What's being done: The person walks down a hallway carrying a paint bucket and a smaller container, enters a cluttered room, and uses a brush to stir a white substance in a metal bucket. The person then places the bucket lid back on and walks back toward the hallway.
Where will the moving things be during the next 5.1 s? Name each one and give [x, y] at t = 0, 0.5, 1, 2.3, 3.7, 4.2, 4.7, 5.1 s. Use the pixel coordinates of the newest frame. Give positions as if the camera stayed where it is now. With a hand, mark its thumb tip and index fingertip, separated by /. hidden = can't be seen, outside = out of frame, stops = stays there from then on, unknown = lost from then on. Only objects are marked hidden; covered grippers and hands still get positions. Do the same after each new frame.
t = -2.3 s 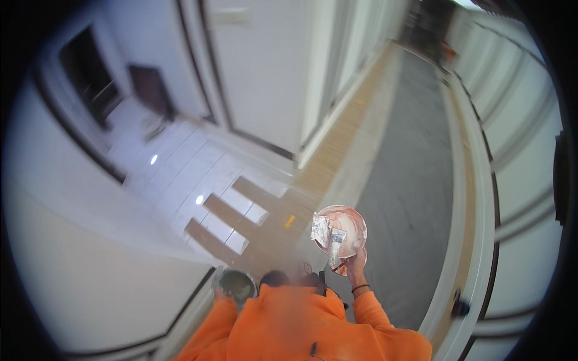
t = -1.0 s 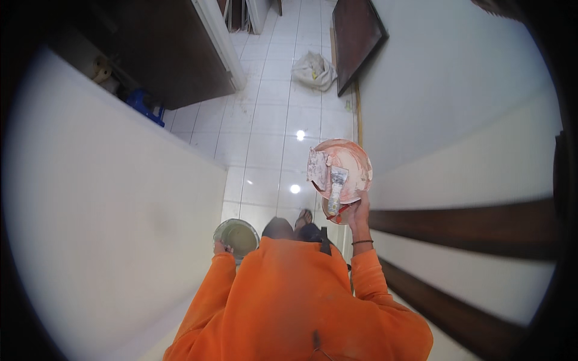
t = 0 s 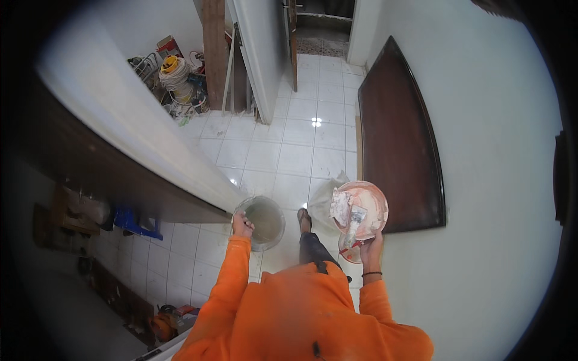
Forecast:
grey bucket of water: [261, 222] [245, 122] [205, 120] [211, 154] [207, 145] stops
red and white paint bucket: [355, 246] [310, 133] [246, 87] [184, 114] stops
round putty tray with scrapers: [359, 209] [290, 94] [220, 59] [165, 109] [164, 98] stops
red bucket lid: hidden [178, 128] [178, 128] [178, 128] [178, 128] [176, 130] [176, 117] [181, 101]
left hand: [243, 210]/[242, 214] [218, 88]/[218, 89] [179, 87]/[181, 88] [165, 126]/[167, 126] [167, 115]/[166, 118] [169, 104]/[170, 105] [167, 110]/[167, 113] [171, 111]/[171, 112]
right hand: [374, 229]/[370, 222] [298, 82]/[296, 82] [216, 42]/[217, 47] [158, 99]/[159, 102] [162, 97]/[165, 98] [164, 122]/[159, 122] [160, 111]/[159, 111] [165, 98]/[165, 98]

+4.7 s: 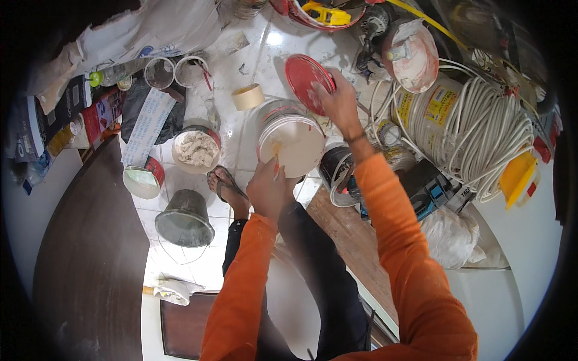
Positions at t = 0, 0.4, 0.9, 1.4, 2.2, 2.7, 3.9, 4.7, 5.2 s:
red and white paint bucket: [290, 139] [290, 139] [290, 139] [290, 139] [298, 148] [302, 147] [299, 147] [303, 151] [299, 153]
red bucket lid: [310, 84] [358, 125] [363, 145] [349, 86] stops
paintbrush with orange-tipped handle: [275, 153] [277, 144] [292, 160] [301, 163] [317, 173] [320, 185] [321, 193] [323, 189] [327, 179]
left hand: [282, 169]/[273, 159] [288, 163]/[286, 155] [293, 195]/[292, 184] [316, 212]/[316, 202] [275, 161]/[268, 151] [271, 162]/[265, 157] [277, 165]/[273, 161] [269, 168]/[264, 168] [264, 171]/[260, 170]
right hand: [316, 84]/[322, 75] [378, 148]/[382, 142] [381, 183]/[388, 177] [313, 188]/[308, 184] [321, 212]/[317, 198] [315, 232]/[309, 217] [329, 229]/[327, 227] [317, 230]/[320, 222] [318, 229]/[320, 210]

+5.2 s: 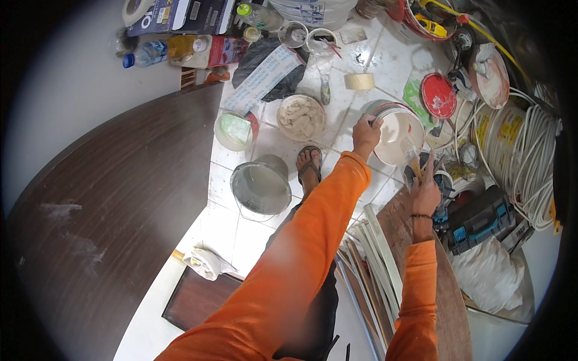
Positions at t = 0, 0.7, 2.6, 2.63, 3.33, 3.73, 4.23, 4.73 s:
paintbrush with orange-tipped handle: [415, 163] [422, 183] [425, 169] [425, 172] [349, 252] [254, 219] [248, 183] [242, 178]
left hand: [381, 120]/[375, 121] [385, 119]/[379, 119] [393, 121]/[388, 121] [393, 121]/[388, 121] [300, 267]/[301, 263] [236, 304]/[232, 298] [218, 279]/[217, 276] [209, 276]/[209, 273]
right hand: [419, 178]/[426, 155] [426, 205]/[428, 184] [425, 182]/[426, 179] [425, 184]/[426, 181] [353, 264]/[353, 257] [260, 234]/[259, 220] [247, 191]/[251, 189] [241, 184]/[244, 182]

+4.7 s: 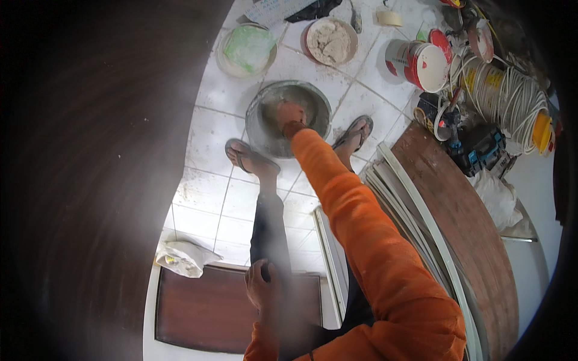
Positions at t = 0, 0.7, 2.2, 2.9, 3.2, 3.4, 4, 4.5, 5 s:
paintbrush with orange-tipped handle: [282, 105] [279, 117] [280, 122] [277, 117] [279, 119] [279, 120] [288, 118] [272, 116] [274, 118]
left hand: [270, 266]/[265, 262] [264, 257]/[260, 254] [257, 255]/[254, 251] [259, 257]/[256, 253] [260, 258]/[257, 255] [260, 258]/[257, 254] [258, 250]/[255, 247] [251, 249]/[248, 247] [251, 244]/[249, 242]
right hand: [282, 111]/[283, 111] [284, 116]/[289, 114] [286, 125]/[289, 125] [283, 121]/[286, 120] [284, 122]/[289, 121] [283, 124]/[288, 125] [273, 118]/[277, 112] [263, 109]/[276, 110] [263, 113]/[268, 113]

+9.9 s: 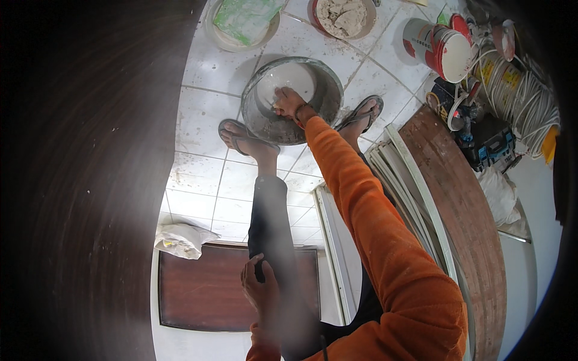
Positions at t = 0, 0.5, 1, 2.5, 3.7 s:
paintbrush with orange-tipped handle: [278, 99] [282, 96] [282, 103] [289, 90] [284, 103]
right hand: [271, 94]/[276, 99] [271, 93]/[282, 90] [270, 98]/[282, 95] [278, 85]/[286, 87] [288, 98]/[294, 99]

